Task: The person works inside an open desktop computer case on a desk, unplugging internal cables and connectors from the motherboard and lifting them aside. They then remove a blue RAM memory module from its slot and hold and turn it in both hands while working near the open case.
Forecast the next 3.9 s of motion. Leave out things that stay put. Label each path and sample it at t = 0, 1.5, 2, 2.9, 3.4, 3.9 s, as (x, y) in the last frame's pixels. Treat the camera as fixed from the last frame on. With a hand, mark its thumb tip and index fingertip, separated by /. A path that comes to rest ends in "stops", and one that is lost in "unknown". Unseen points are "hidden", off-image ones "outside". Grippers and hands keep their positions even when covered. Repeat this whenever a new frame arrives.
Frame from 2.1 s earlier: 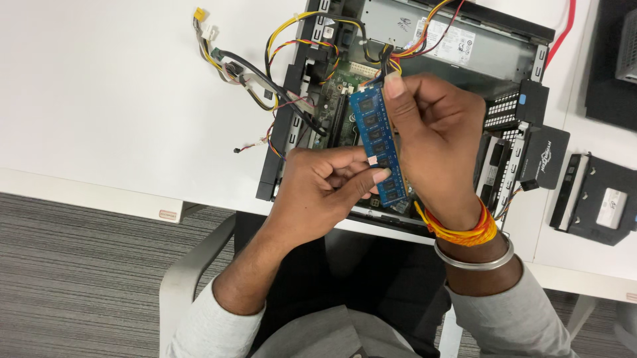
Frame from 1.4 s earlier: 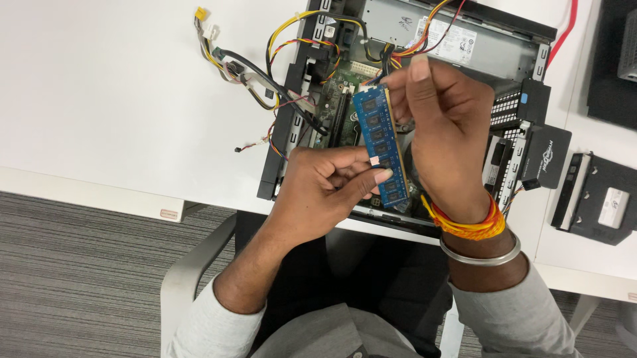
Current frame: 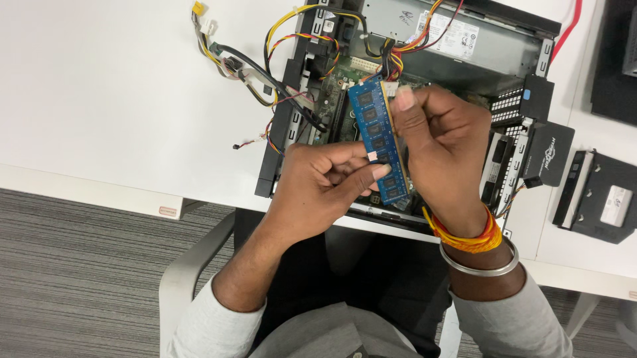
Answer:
blue RAM module: (378, 142) (373, 134) (370, 130) (378, 137) (377, 134) (369, 128)
left hand: (380, 172)/(386, 157) (378, 164)/(384, 144) (377, 162)/(383, 142) (381, 167)/(385, 158) (380, 165)/(386, 149) (376, 156)/(382, 139)
right hand: (402, 93)/(390, 116) (393, 131)/(389, 144) (402, 141)/(393, 148) (441, 122)/(389, 102) (446, 155)/(399, 141) (435, 188)/(403, 175)

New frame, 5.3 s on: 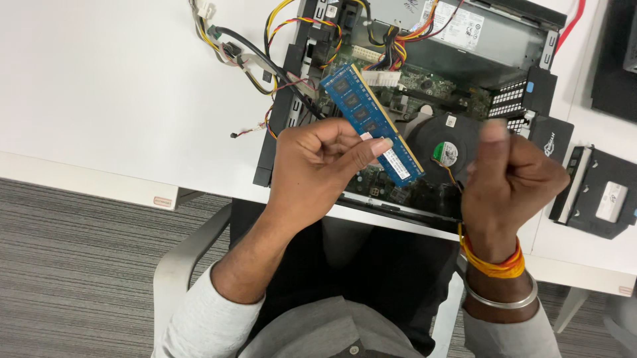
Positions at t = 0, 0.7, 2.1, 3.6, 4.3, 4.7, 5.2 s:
blue RAM module: (372, 125) (356, 116) (362, 119) (369, 124) (369, 126) (371, 130) (373, 134)
left hand: (380, 143)/(379, 143) (368, 136)/(370, 128) (373, 138)/(374, 130) (377, 140)/(377, 144) (378, 144)/(378, 142) (378, 148)/(379, 142) (380, 153)/(381, 145)
right hand: (476, 133)/(486, 129) (398, 155)/(410, 131) (403, 147)/(412, 131) (398, 124)/(405, 116) (382, 117)/(392, 102) (384, 114)/(395, 97) (385, 110)/(393, 98)

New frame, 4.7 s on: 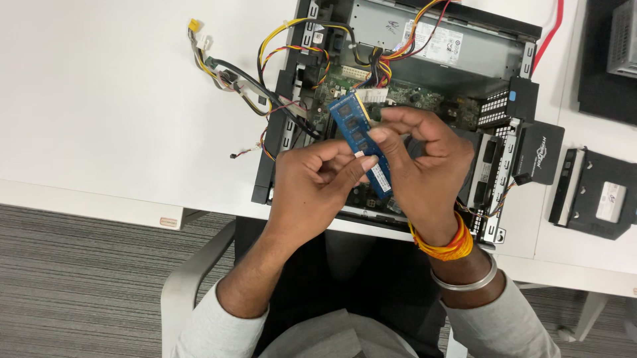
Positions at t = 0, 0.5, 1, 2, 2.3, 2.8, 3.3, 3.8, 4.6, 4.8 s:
blue RAM module: (363, 144) (366, 148) (368, 150) (372, 156) (372, 156) (374, 154) (375, 155) (377, 159) (374, 154) (373, 153)
left hand: (371, 162)/(372, 156) (373, 166)/(374, 158) (374, 168)/(376, 159) (377, 170)/(374, 173) (378, 170)/(372, 175) (377, 168)/(377, 170) (377, 170)/(376, 170) (379, 174)/(378, 173) (376, 169)/(375, 170) (375, 167)/(376, 168)
right hand: (374, 129)/(384, 112) (376, 125)/(383, 113) (377, 120)/(384, 100) (373, 96)/(380, 85) (373, 91)/(380, 83) (432, 84)/(436, 94) (404, 93)/(389, 102) (377, 82)/(394, 121) (377, 107)/(373, 125) (387, 106)/(373, 118)

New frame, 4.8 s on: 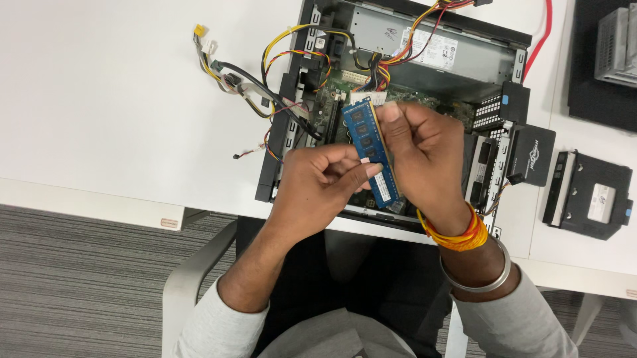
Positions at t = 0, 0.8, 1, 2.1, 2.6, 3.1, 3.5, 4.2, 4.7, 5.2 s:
blue RAM module: (372, 154) (371, 153) (371, 153) (369, 151) (367, 149) (366, 148) (365, 146) (365, 146) (361, 143) (360, 141)
left hand: (374, 168)/(375, 169) (373, 166)/(375, 160) (373, 167)/(375, 160) (374, 164)/(375, 155) (371, 163)/(372, 156) (371, 161)/(367, 164) (372, 160)/(371, 160) (368, 160)/(370, 157) (365, 154)/(363, 161) (362, 152)/(362, 158)
right hand: (386, 109)/(372, 121) (386, 123)/(373, 133) (380, 134)/(375, 132) (392, 139)/(380, 148) (388, 148)/(382, 157) (384, 161)/(387, 166) (393, 159)/(389, 166) (390, 170)/(394, 173) (395, 173)/(395, 176) (398, 173)/(395, 177)

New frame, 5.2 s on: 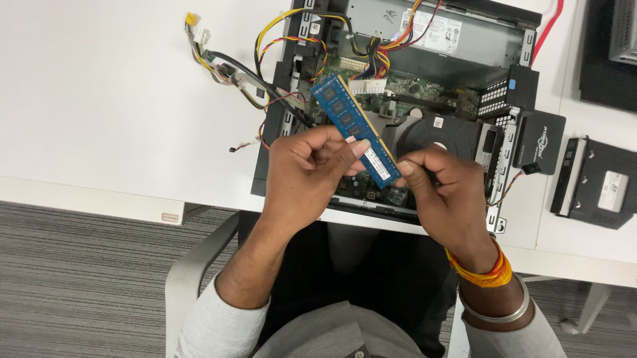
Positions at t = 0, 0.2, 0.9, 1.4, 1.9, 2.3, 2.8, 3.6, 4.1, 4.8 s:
blue RAM module: (356, 131) (356, 131) (355, 130) (356, 128) (618, 211) (539, 211) (508, 218) stops
left hand: (361, 143)/(362, 149) (360, 143)/(361, 146) (359, 142)/(361, 143) (360, 147)/(356, 149) (343, 157)/(338, 131) (338, 152)/(336, 132) (259, 161)/(280, 137) (323, 153)/(335, 145) (319, 237)/(303, 203) (303, 222)/(294, 212)
right hand: (399, 164)/(396, 168) (407, 159)/(394, 165) (427, 145)/(442, 143) (366, 167)/(396, 124) (559, 251)/(616, 244) (502, 236)/(543, 230) (531, 227)/(553, 220) (351, 82)/(351, 73) (345, 79)/(351, 73) (351, 81)/(354, 80)

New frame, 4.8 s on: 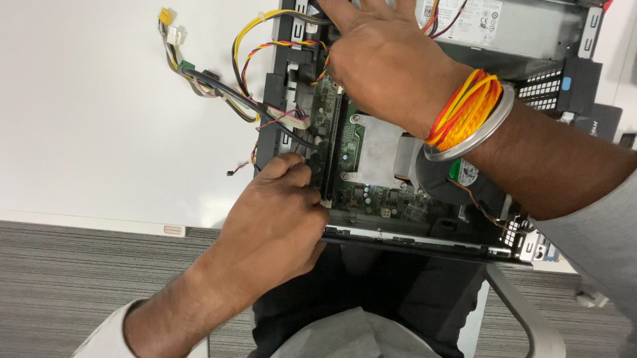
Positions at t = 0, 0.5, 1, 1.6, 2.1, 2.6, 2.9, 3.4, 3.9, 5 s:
multicolored fan cable with black connector: (490, 219) (490, 219) (490, 219) (474, 199) (478, 219) (479, 216) (474, 217) (470, 216) stops
left hand: (311, 241)/(300, 231) (316, 232)/(303, 223) (340, 252)/(307, 222) (335, 143)/(310, 149) (325, 138)/(306, 138) (321, 138)/(304, 137) (317, 136)/(305, 137) (315, 133)/(302, 134) (315, 132)/(298, 135) (304, 130)/(295, 132)
right hand: (359, 75)/(363, 74) (361, 72)/(359, 66) (356, 75)/(355, 71) (474, 187)/(482, 182) (477, 219)/(491, 222) (483, 216)/(496, 220) (475, 218)/(487, 222) (473, 218)/(484, 221) stops

